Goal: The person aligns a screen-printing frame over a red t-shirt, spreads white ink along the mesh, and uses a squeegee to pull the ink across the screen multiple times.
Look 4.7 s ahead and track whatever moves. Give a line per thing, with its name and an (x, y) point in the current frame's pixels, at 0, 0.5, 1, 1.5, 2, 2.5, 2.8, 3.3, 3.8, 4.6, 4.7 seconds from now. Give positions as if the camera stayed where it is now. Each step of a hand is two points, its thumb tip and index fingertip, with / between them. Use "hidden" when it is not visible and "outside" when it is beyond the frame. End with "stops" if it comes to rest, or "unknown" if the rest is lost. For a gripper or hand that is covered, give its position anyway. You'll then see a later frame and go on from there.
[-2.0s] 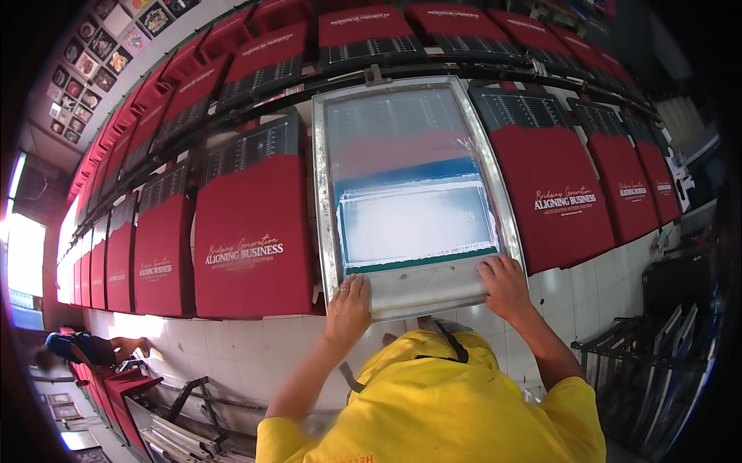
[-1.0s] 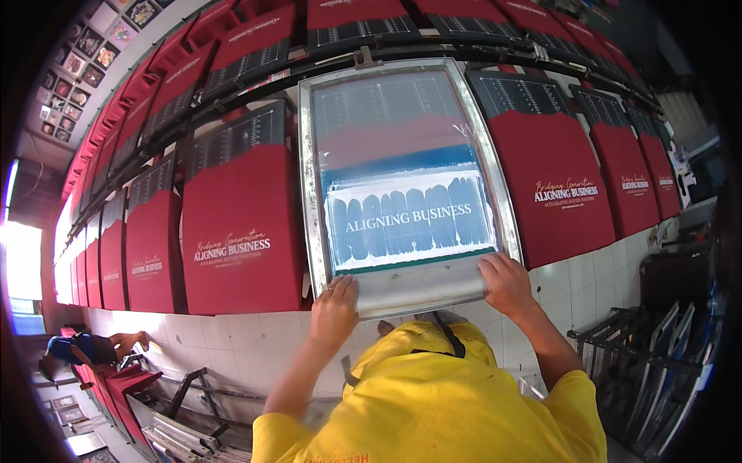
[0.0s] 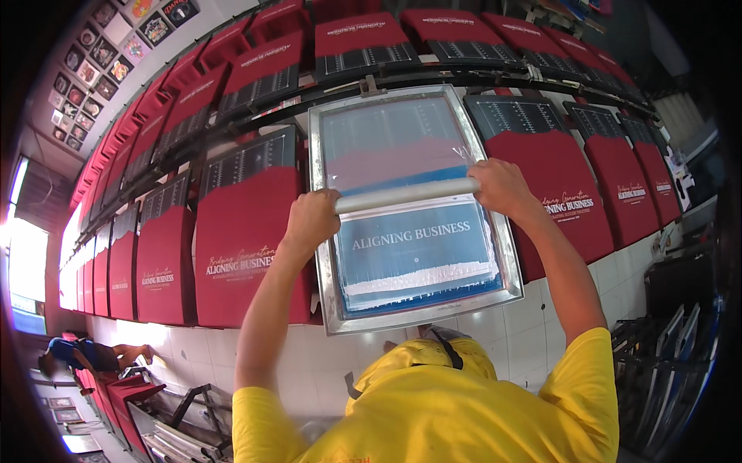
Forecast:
aluminium screen-printing frame: (408, 203) (408, 203) (408, 203) (404, 201) (400, 202) (359, 205) (294, 218) (254, 235) (250, 228) stops
metal squeegee with green blade: (406, 194) (418, 299) (421, 300) (424, 302) (425, 305) (376, 319) (311, 328) (269, 326) (264, 318) stops
left hand: (329, 214)/(338, 200) (356, 315)/(363, 299) (365, 328)/(359, 301) (319, 285)/(320, 287) (319, 285)/(321, 285) (272, 293)/(278, 292) (225, 299)/(231, 300) (201, 301)/(206, 302) (195, 294)/(202, 299) stops
right hand: (483, 188)/(478, 184) (486, 294)/(481, 281) (470, 309)/(482, 286) (513, 247)/(513, 241) (517, 246)/(514, 257) (490, 266)/(488, 270) (424, 282)/(423, 284) (361, 284)/(363, 288) (352, 277)/(355, 281) (348, 276)/(350, 282) (347, 277)/(349, 283)

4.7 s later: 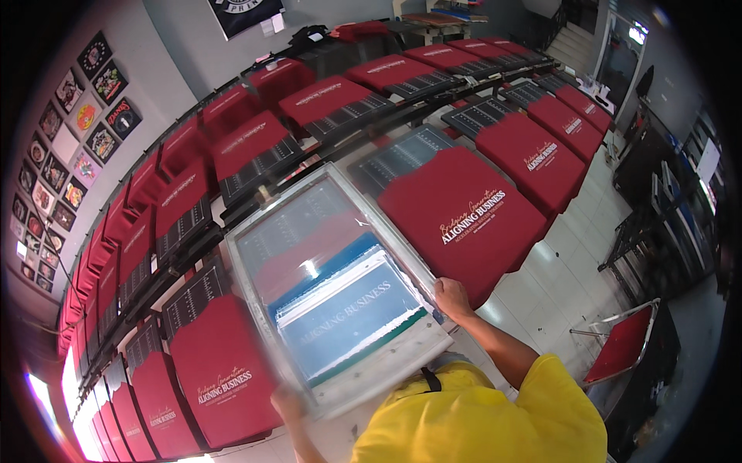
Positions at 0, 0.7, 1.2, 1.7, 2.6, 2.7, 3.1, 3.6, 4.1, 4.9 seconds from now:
metal squeegee with green blade: (380, 362) (380, 377) (378, 377) (381, 374) (373, 360) (374, 358) (345, 318) (327, 285) (355, 332) (368, 352)
left hand: (286, 383)/(290, 393) (274, 393)/(283, 407) (270, 397)/(280, 412) (273, 391)/(281, 403) (386, 381)/(396, 381) (387, 379)/(395, 380) (389, 380)/(401, 387) (388, 382)/(400, 391) (391, 382)/(401, 388) (389, 379)/(395, 388)
right hand: (439, 280)/(439, 288) (433, 292)/(431, 298) (431, 296)/(429, 296) (434, 287)/(432, 283) (401, 355)/(389, 348) (403, 354)/(392, 349) (373, 313)/(361, 303) (349, 279)/(345, 271) (382, 329)/(374, 321) (394, 342)/(381, 337)

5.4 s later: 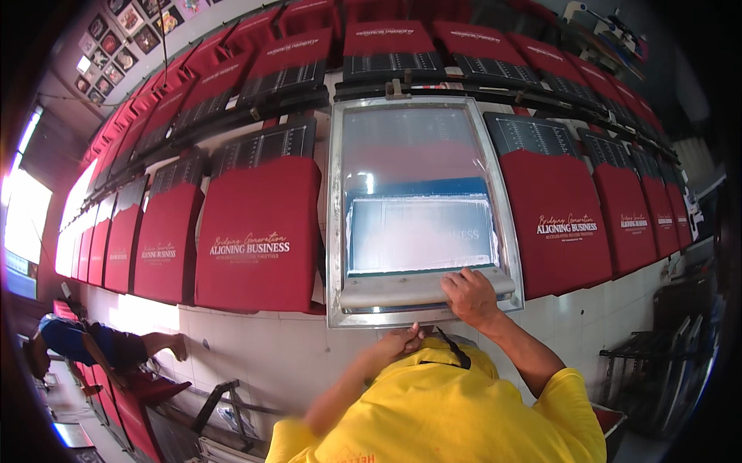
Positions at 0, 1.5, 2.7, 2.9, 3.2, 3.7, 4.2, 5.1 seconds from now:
metal squeegee with green blade: (425, 288) (426, 311) (429, 310) (424, 312) (428, 299) (431, 288) (429, 287) (428, 296)
left hand: (418, 324)/(423, 338) (360, 326)/(361, 299) (323, 292)/(323, 290) (378, 343)/(381, 349) (417, 333)/(423, 343) (412, 319)/(416, 332) (411, 320)/(415, 333) (361, 307)/(370, 286)
right hand: (452, 293)/(450, 287) (481, 304)/(489, 284) (513, 265)/(517, 255) (470, 313)/(468, 288) (456, 317)/(446, 297) (458, 299)/(456, 289) (456, 297)/(451, 283) (494, 292)/(487, 277)

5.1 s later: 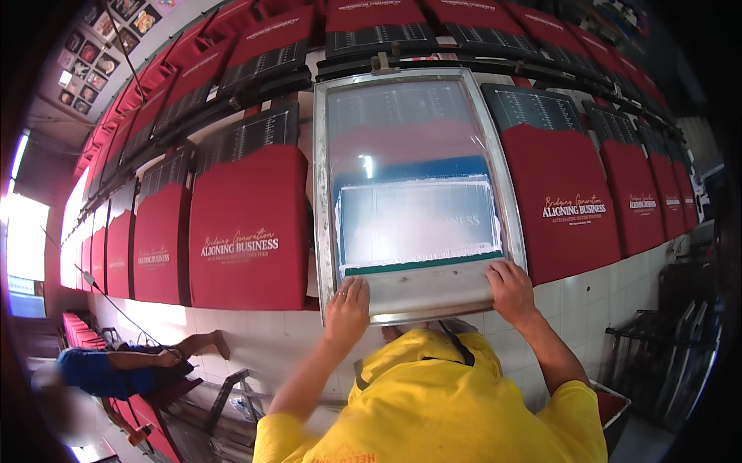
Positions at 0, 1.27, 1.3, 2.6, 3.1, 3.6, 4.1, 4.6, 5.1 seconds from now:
aluminium screen-printing frame: (413, 189) (413, 189) (413, 189) (413, 189) (411, 185) (408, 183) (407, 182) (344, 185) (264, 209)
metal squeegee with green blade: (427, 288) (418, 247) (417, 241) (424, 299) (426, 296) (423, 300) (426, 298) (352, 312) (267, 314)
left hand: (356, 302)/(364, 280) (346, 260)/(354, 249) (346, 253)/(354, 243) (358, 320)/(366, 297) (330, 291)/(318, 272) (317, 277)/(317, 276) (316, 275)/(320, 275) (251, 283)/(257, 280) (198, 288)/(202, 287)
right hand: (497, 282)/(490, 266) (489, 249)/(484, 239) (488, 244)/(483, 233) (476, 312)/(486, 287) (522, 258)/(528, 247) (522, 252)/(521, 247) (525, 247)/(521, 250) (480, 266)/(477, 272) (365, 275)/(369, 275)

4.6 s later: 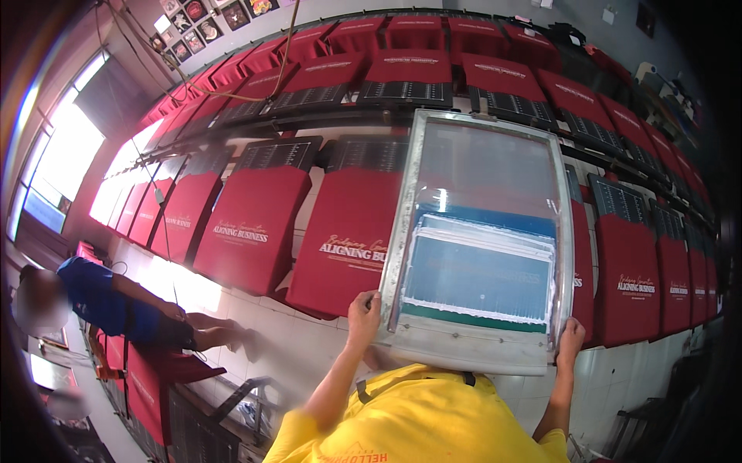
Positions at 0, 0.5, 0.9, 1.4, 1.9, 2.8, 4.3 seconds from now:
aluminium screen-printing frame: (482, 229) (395, 227) (393, 221) stops
metal squeegee with green blade: (470, 343) (374, 330) (372, 318) (372, 322) (371, 321) (364, 322) (366, 311)
left hand: (378, 294)/(378, 293) (292, 282)/(294, 283) (291, 274)/(293, 275) (292, 275)/(294, 279) (289, 275)/(290, 282) (287, 274)/(289, 279) (363, 335)/(379, 340)
right hand: (572, 320)/(566, 326) (488, 312)/(486, 314) (481, 305)/(480, 309) (480, 308)/(478, 312) (475, 304)/(472, 308) (473, 305)/(470, 301) (387, 328)/(381, 316)

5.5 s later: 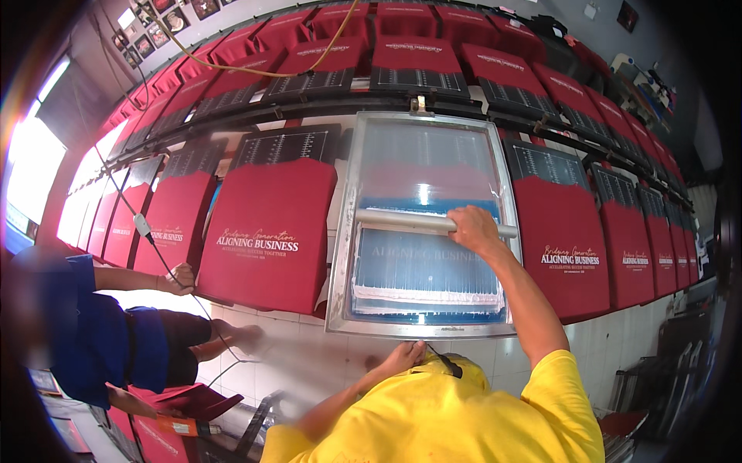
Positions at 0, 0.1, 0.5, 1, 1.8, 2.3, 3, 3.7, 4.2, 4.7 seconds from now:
metal squeegee with green blade: (432, 222) (434, 234) (430, 309) (428, 319) (425, 317) (428, 318) (432, 292) (428, 292) (434, 250) (428, 298)
left hand: (424, 341)/(419, 358) (424, 340)/(419, 357) (426, 342)/(422, 355) (424, 356)/(425, 349) (327, 293)/(326, 289) (330, 299)/(326, 288) (355, 296)/(365, 283) (355, 299)/(367, 281) (359, 254)/(369, 241) (354, 302)/(367, 283)
right hand: (453, 234)/(455, 226) (454, 246)/(456, 238) (451, 325)/(449, 309) (440, 341)/(450, 317) (517, 296)/(516, 292) (515, 302)/(520, 291) (497, 304)/(499, 292) (496, 300)/(492, 290) (502, 263)/(499, 254) (495, 306)/(493, 294)

